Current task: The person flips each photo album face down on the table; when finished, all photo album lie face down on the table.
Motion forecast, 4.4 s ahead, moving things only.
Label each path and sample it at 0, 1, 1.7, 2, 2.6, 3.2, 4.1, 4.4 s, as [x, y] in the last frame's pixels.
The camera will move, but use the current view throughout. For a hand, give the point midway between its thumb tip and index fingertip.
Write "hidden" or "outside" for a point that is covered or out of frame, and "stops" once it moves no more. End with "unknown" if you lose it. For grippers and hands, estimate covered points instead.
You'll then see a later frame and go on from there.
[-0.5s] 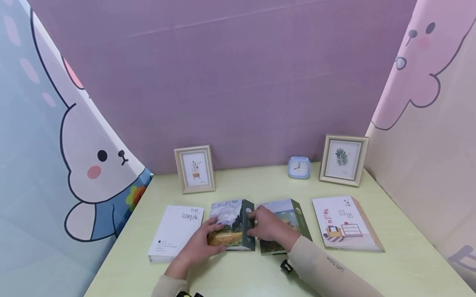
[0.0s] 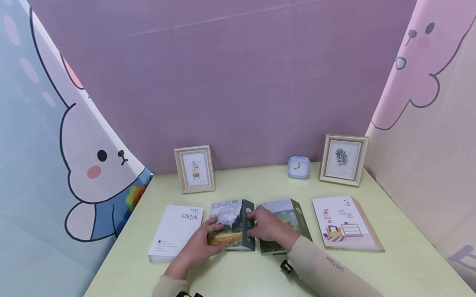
left hand: [223, 237] [190, 222] [161, 222] [157, 224] [157, 229] [157, 228] [157, 221] [155, 221]
right hand: [245, 227] [220, 231] [201, 243] [194, 248] [191, 255] [190, 261] [186, 248] [185, 245]

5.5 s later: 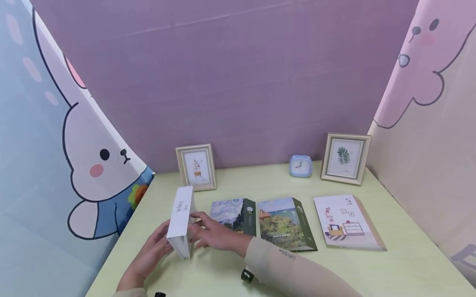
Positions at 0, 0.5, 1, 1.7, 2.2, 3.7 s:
right hand: [188, 220] [190, 222] [194, 220] [198, 227] [199, 231] [196, 232]

